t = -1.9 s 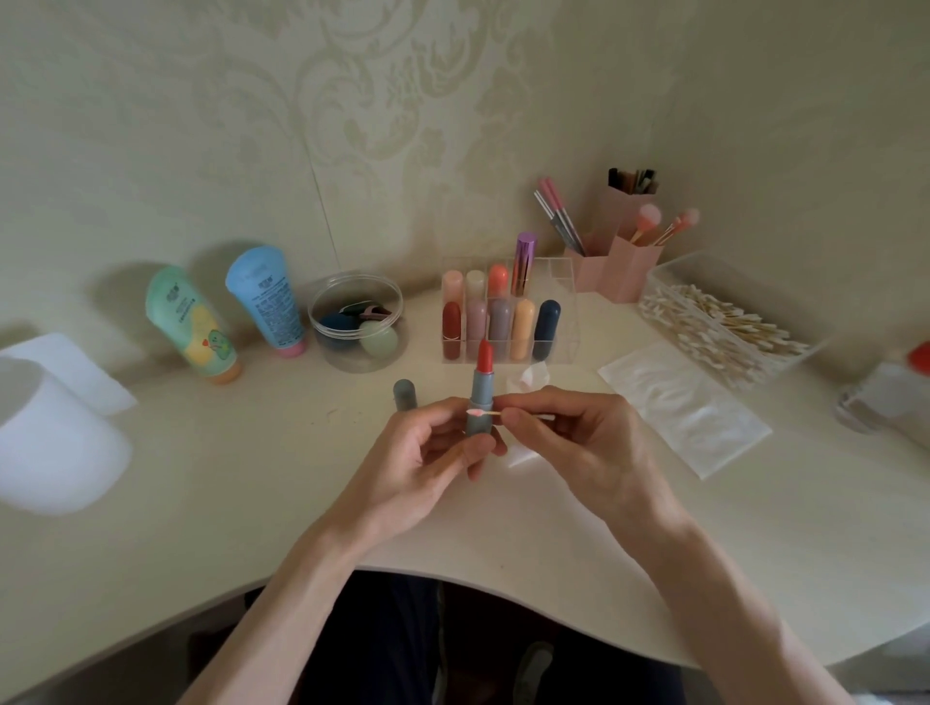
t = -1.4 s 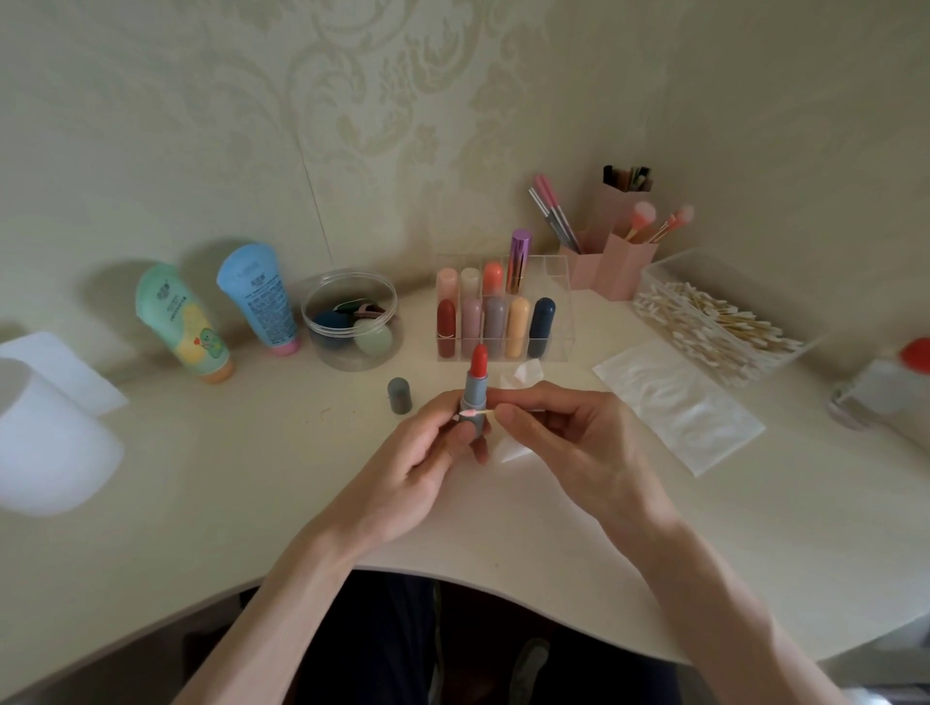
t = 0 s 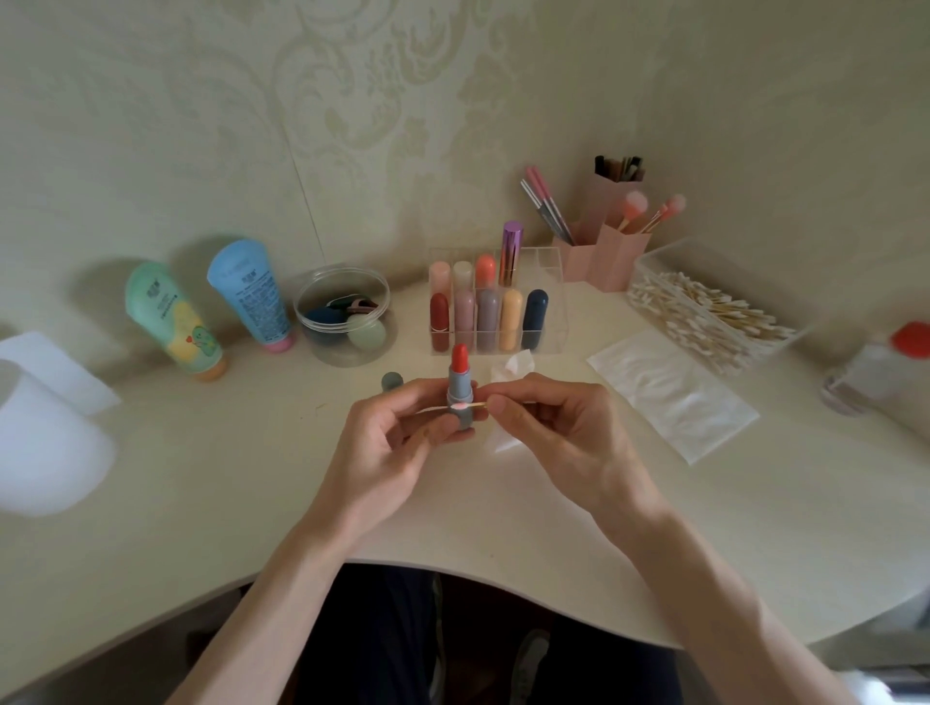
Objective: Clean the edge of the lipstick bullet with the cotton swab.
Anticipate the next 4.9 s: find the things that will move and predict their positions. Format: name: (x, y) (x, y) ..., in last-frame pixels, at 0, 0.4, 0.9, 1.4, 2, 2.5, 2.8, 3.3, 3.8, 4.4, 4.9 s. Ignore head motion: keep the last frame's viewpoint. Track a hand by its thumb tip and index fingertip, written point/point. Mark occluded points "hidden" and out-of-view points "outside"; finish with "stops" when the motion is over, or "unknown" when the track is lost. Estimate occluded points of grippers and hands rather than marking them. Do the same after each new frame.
grey-blue lipstick with red bullet: (461, 390) (458, 396) (459, 385) (462, 382) (462, 387) (462, 391) (457, 391) (462, 396) (481, 384) (543, 371) (452, 358)
cotton swab: (482, 404) (479, 411) (479, 406) (484, 401) (483, 406) (483, 407) (488, 406) (503, 399) (572, 361) (676, 390) (671, 404)
left hand: (459, 421)/(468, 387) (462, 424)/(467, 387) (472, 435)/(463, 394) (457, 417)/(455, 385) (461, 423)/(455, 399) (472, 434)/(475, 396) (460, 423)/(478, 397) (458, 427)/(481, 405) (485, 423)/(501, 396) (553, 404)/(557, 384) (477, 391)/(483, 364)
right hand: (500, 406)/(485, 394) (491, 410)/(476, 401) (495, 404)/(479, 396) (498, 401)/(482, 394) (497, 408)/(480, 401) (495, 408)/(481, 402) (501, 406)/(487, 402) (516, 400)/(502, 398) (580, 362)/(574, 353) (686, 399)/(679, 389) (489, 399)/(479, 389)

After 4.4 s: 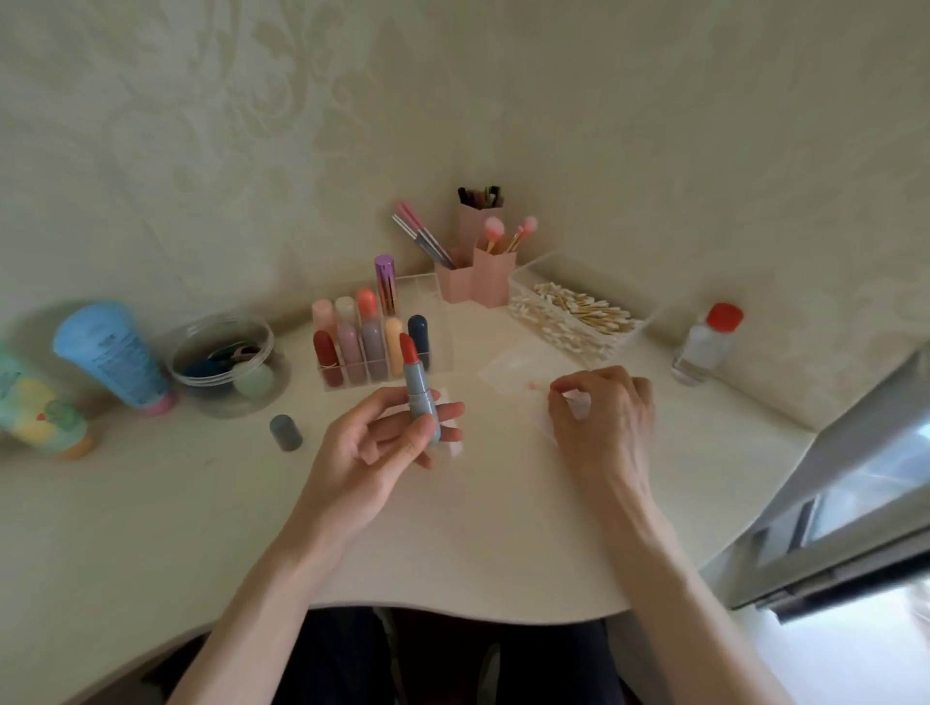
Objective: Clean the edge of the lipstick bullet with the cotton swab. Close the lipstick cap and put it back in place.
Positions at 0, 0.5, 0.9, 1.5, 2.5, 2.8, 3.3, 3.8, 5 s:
grey-blue lipstick with red bullet: (418, 391) (325, 393) (302, 426) (301, 438) (312, 451) (309, 454) (371, 401) (366, 421) (443, 329)
grey-blue lipstick cap: (286, 432) (286, 432) (286, 432) (286, 432) (286, 432) (286, 432) (286, 432) (282, 420) (439, 297)
left hand: (429, 421)/(436, 401) (343, 421)/(355, 394) (277, 420)/(288, 393) (270, 439)/(275, 424) (281, 444)/(297, 417) (282, 451)/(292, 435) (243, 433)/(220, 398) (287, 425)/(289, 408) (447, 308)/(447, 277)
right hand: (562, 394)/(556, 387) (363, 426)/(357, 418) (339, 453)/(331, 444) (326, 457)/(311, 437) (333, 466)/(314, 448) (320, 482)/(316, 451) (375, 431)/(370, 402) (378, 445)/(374, 413) (437, 348)/(446, 320)

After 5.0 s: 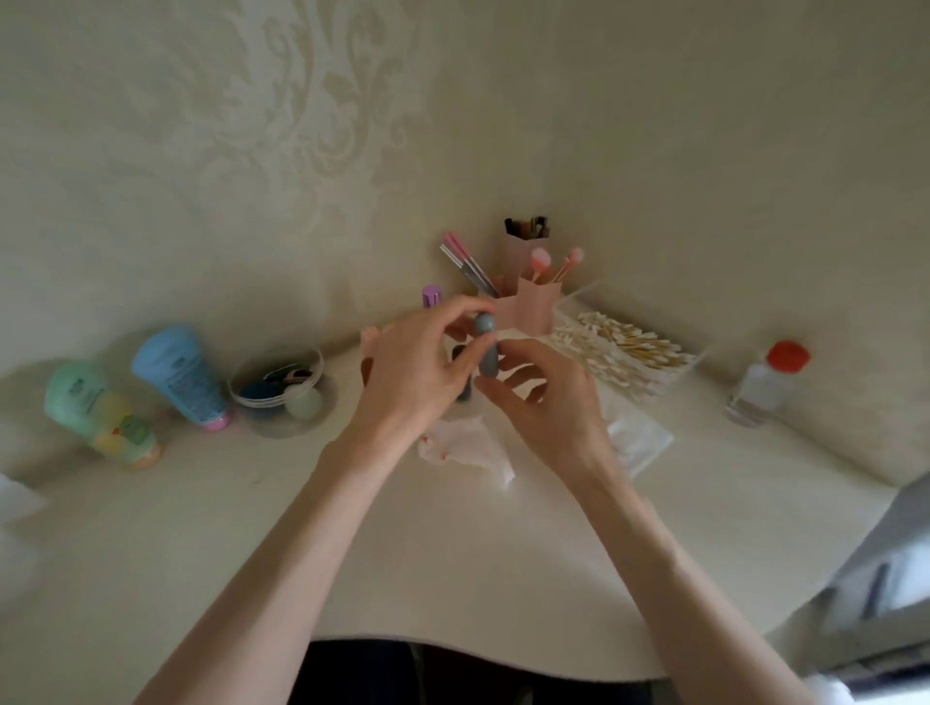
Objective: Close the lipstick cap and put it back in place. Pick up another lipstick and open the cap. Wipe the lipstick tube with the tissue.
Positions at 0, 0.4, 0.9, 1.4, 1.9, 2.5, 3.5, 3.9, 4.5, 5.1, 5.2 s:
grey-blue lipstick with red bullet: (488, 360) (484, 376) stops
grey-blue lipstick cap: (485, 329) (483, 349) stops
navy lipstick with brown-red bullet: (464, 390) (464, 390) (465, 376) (429, 416) (422, 423) (392, 442) (382, 450) (376, 446) (358, 436) (373, 434) (373, 434)
navy lipstick cap: (459, 353) (459, 353) (461, 348) (390, 402) (319, 467) hidden hidden hidden hidden (301, 464) (301, 464)
stained white tissue: (466, 448) (466, 448) (466, 448) (466, 448) (466, 448) (466, 448) (466, 448) (466, 448) (466, 448) (444, 467) (441, 460)
left hand: (493, 340)/(494, 309) (487, 355)/(486, 328) (466, 357)/(475, 309) (399, 412)/(399, 390) (331, 478)/(333, 433) (380, 444)/(371, 431) (355, 453)/(368, 434) (362, 454)/(379, 429) (375, 450)/(384, 440) (383, 456)/(397, 446) (382, 454)/(397, 446)
right hand: (482, 379)/(491, 351) (526, 383)/(517, 362) (528, 387)/(518, 365) (425, 434)/(420, 395) (431, 445)/(428, 415) (403, 466)/(403, 437) (392, 472)/(395, 458) (406, 453)/(393, 479) (461, 433)/(479, 390) (452, 443)/(456, 449) (454, 435)/(456, 444)

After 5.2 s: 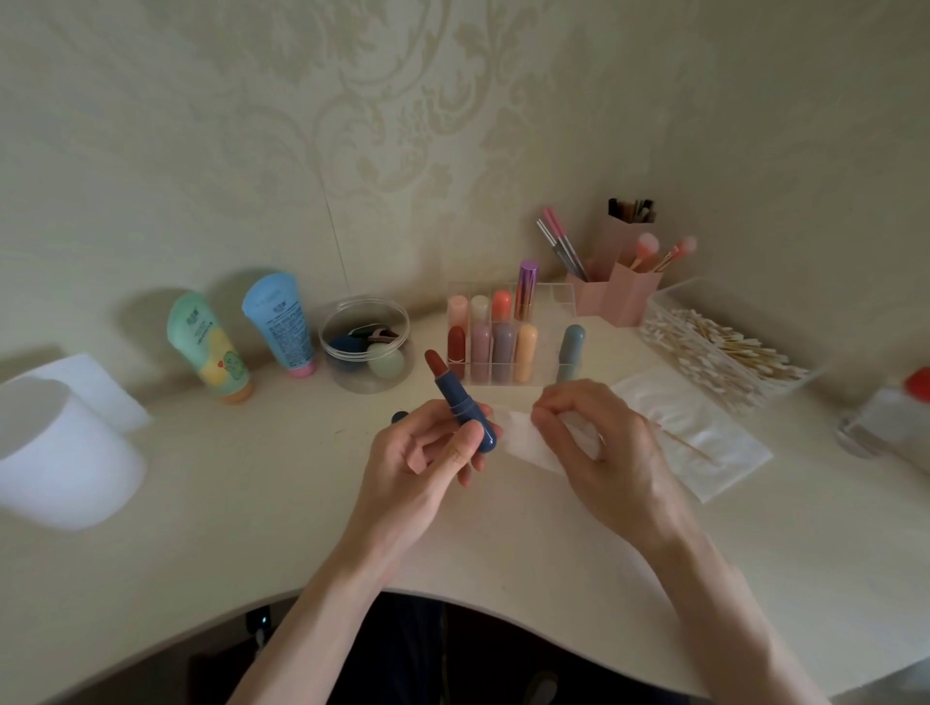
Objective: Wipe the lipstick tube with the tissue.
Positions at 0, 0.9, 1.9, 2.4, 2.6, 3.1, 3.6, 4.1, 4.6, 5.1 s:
navy lipstick with brown-red bullet: (461, 403) (501, 420) (513, 433) (521, 417) (519, 411) stops
stained white tissue: (533, 439) (544, 444) (542, 468) (547, 456) (540, 453) stops
left hand: (473, 424)/(485, 419) (495, 450)/(494, 448) (497, 455)/(509, 459) (513, 451)/(513, 446) (500, 450)/(517, 449) (509, 456)/(505, 444) (508, 459)/(495, 447) (504, 449)/(509, 436) (498, 448)/(512, 437) (509, 457)/(507, 446)
right hand: (542, 416)/(542, 425) (540, 406)/(519, 451) (526, 442)/(494, 439) (525, 425)/(504, 429) (520, 414)/(503, 437) (513, 418)/(500, 431) (517, 418)/(502, 429) (521, 418)/(502, 431) (526, 418)/(509, 437) (517, 421)/(507, 436)

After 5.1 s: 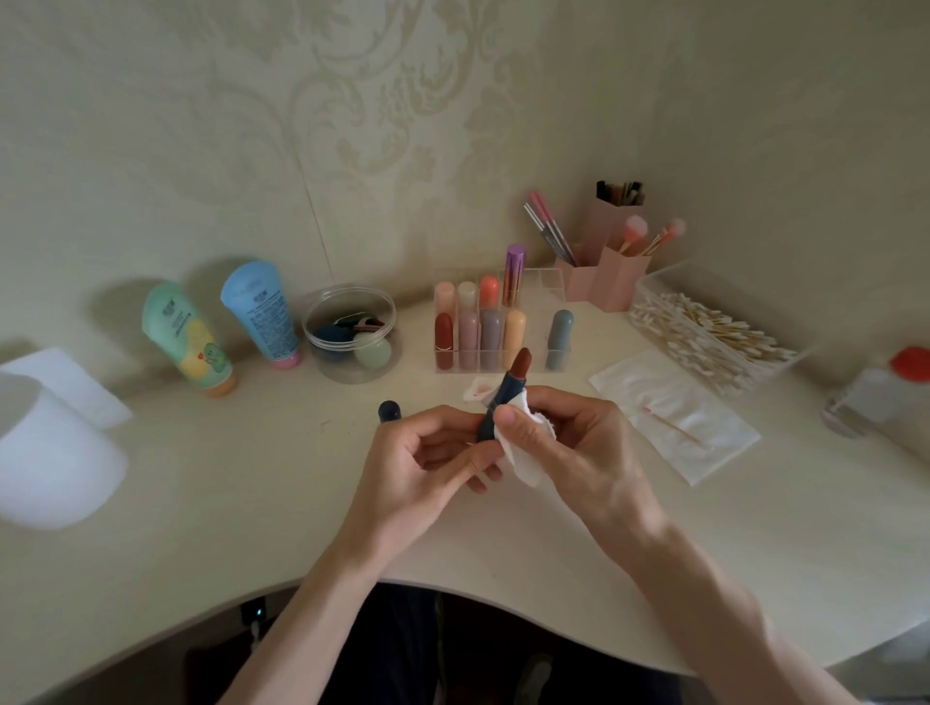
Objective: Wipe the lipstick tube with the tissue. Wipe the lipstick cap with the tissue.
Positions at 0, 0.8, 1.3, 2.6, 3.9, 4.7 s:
navy lipstick with brown-red bullet: (504, 397) (506, 397) (504, 397) (512, 375) (505, 362) (504, 362)
stained white tissue: (522, 440) (521, 442) (518, 443) (580, 400) stops
left hand: (497, 444)/(496, 433) (491, 440)/(502, 432) (494, 445)/(493, 433) (519, 409)/(508, 394) (519, 380)/(500, 386) (512, 390)/(492, 366)
right hand: (505, 408)/(495, 423) (507, 412)/(497, 424) (499, 418)/(491, 423) (582, 370)/(572, 378) (580, 377)/(576, 388) (582, 381)/(573, 389)

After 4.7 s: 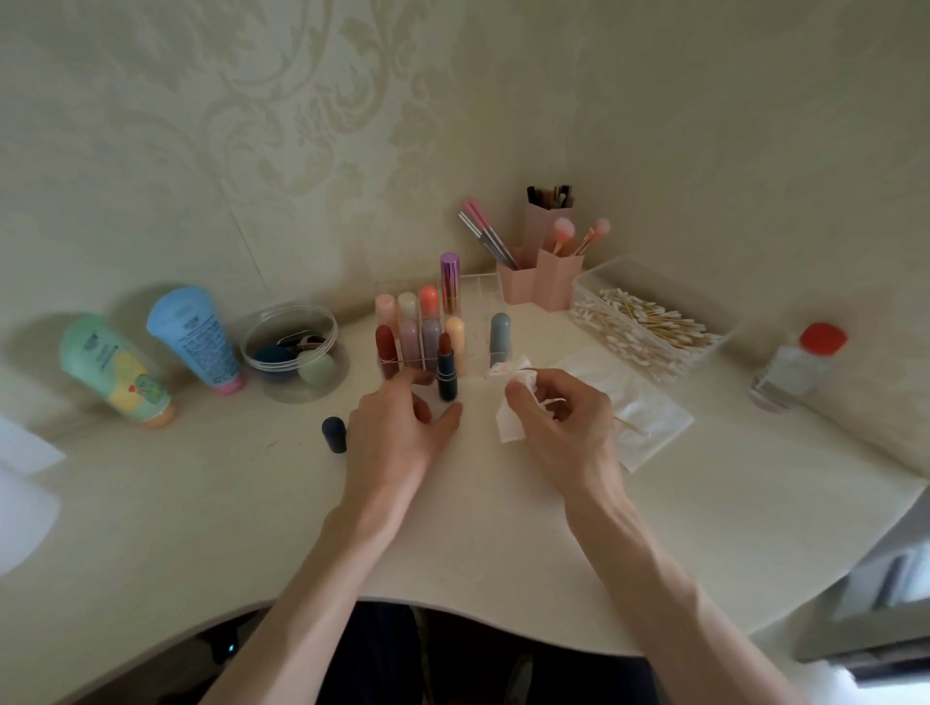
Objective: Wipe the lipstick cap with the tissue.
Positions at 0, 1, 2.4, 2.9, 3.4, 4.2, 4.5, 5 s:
navy lipstick cap: (334, 435) (351, 417) (383, 430) (387, 437) (386, 431) (399, 434) stops
stained white tissue: (514, 404) (462, 452) (437, 497) stops
left hand: (456, 395)/(436, 373) (342, 416)/(353, 415) (379, 430)/(395, 428) (386, 441)/(400, 428) (392, 443)/(400, 418) (402, 447)/(404, 413) (393, 436)/(409, 433) (390, 423)/(411, 438)
right hand: (518, 381)/(510, 390) (457, 420)/(441, 421) (422, 454)/(410, 425) (413, 454)/(405, 441) (421, 446)/(406, 438) (425, 439)/(421, 441) (421, 447)/(415, 442) (425, 438)/(419, 436)

